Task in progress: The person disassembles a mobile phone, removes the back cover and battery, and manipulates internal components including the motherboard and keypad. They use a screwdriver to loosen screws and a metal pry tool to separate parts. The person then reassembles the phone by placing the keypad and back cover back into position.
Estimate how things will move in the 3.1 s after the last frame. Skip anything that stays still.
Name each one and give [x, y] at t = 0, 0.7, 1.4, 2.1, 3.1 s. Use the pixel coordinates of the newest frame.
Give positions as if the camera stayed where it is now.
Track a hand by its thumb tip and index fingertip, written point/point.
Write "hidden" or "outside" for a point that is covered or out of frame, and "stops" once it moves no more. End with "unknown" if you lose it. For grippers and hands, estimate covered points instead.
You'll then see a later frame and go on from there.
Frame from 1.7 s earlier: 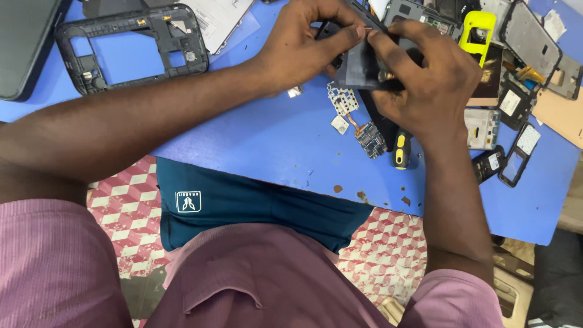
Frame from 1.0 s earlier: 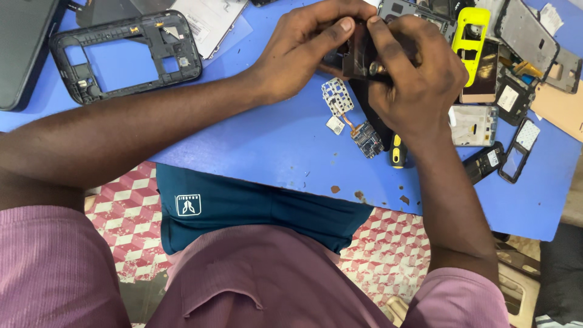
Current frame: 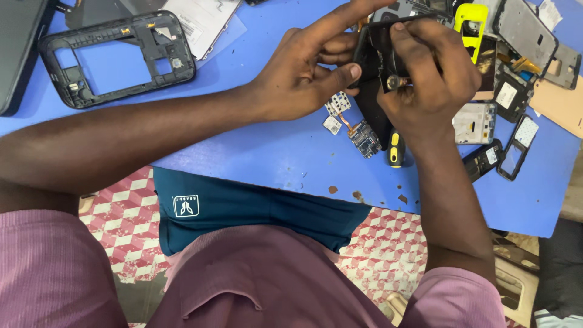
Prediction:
black smartphone with cracked screen: [392, 50] [386, 60] [382, 56] [372, 41] [389, 12]
small metal screwdriver: [394, 82] [390, 90] [387, 111] [479, 21] [459, 26]
left hand: [352, 68]/outside [354, 50]/[361, 0] [343, 42]/[349, 6] [335, 10]/[330, 29] [337, 2]/[344, 5]
right hand: [390, 51]/[395, 30] [383, 74]/[385, 38] [380, 84]/[368, 58] [406, 42]/[419, 18] [397, 32]/[400, 34]

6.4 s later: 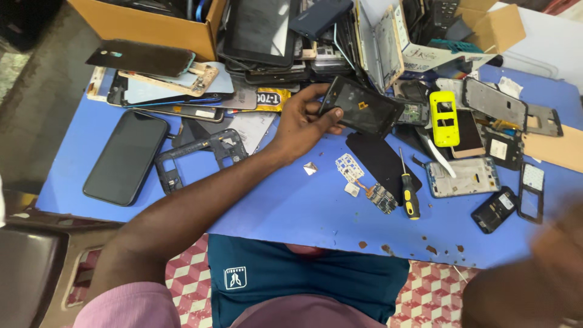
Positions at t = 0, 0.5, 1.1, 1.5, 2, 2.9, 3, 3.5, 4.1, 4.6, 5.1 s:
black smartphone with cracked screen: [361, 108] [354, 102] [350, 116] [350, 109] [343, 113] [343, 94] [346, 92] [342, 105] [349, 119] [357, 122] [356, 124]
small metal screwdriver: hidden [377, 129] [364, 135] [365, 140] [384, 118] [394, 107] [398, 109] [366, 155] [364, 155] [366, 152] [387, 131]
left hand: [340, 113]/[339, 90] [341, 113]/[340, 88] [340, 123]/[340, 102] [335, 119]/[331, 97] [329, 114]/[328, 94] [336, 121]/[335, 120] [335, 118]/[335, 117] [342, 135]/[346, 115] [343, 156]/[347, 130] [349, 154]/[351, 117] [345, 154]/[345, 117]

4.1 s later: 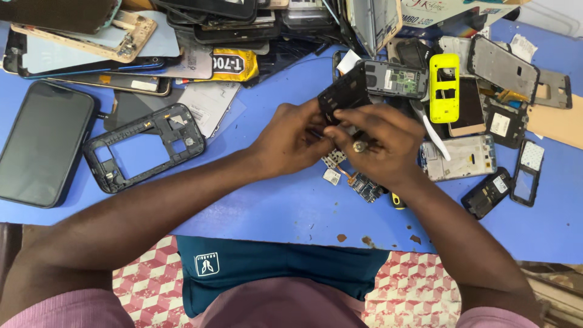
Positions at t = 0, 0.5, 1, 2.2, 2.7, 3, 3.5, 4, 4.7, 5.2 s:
black smartphone with cracked screen: [344, 96] [354, 100] [353, 102] [335, 85] [338, 82] [329, 68] [349, 49] [340, 43] [348, 49] [337, 44]
small metal screwdriver: [359, 146] [363, 141] [392, 116] [363, 140] [399, 82] [389, 82] [404, 85] [401, 77] [365, 118] [391, 99]
left hand: [333, 141]/[341, 109] [340, 141]/[348, 93] [335, 140]/[340, 92] [333, 109]/[342, 101] [329, 102]/[330, 59] [322, 84]/[318, 43] [332, 100]/[335, 79] [322, 88]/[323, 76] [328, 94]/[325, 85] [320, 87]/[318, 79]
right hand: [332, 129]/[342, 111] [343, 118]/[352, 112] [352, 114]/[369, 109] [337, 121]/[354, 106] [364, 96]/[367, 88] [361, 100]/[362, 87] [366, 90]/[367, 90] [354, 98]/[368, 88] [351, 97]/[357, 88] [379, 80]/[388, 87]

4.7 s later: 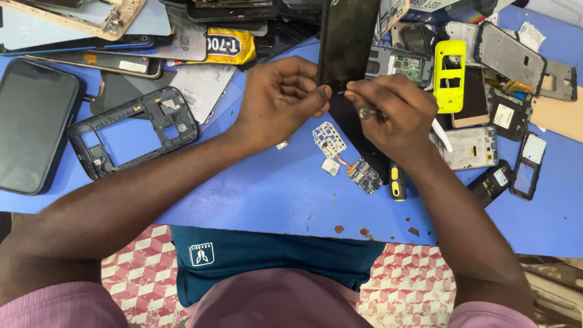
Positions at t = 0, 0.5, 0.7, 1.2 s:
small metal screwdriver: [365, 113] [391, 93] [412, 87] [445, 66]
right hand: [351, 92]/[357, 82] [379, 74]/[388, 81] [379, 70]/[394, 54] [394, 67]/[401, 68]

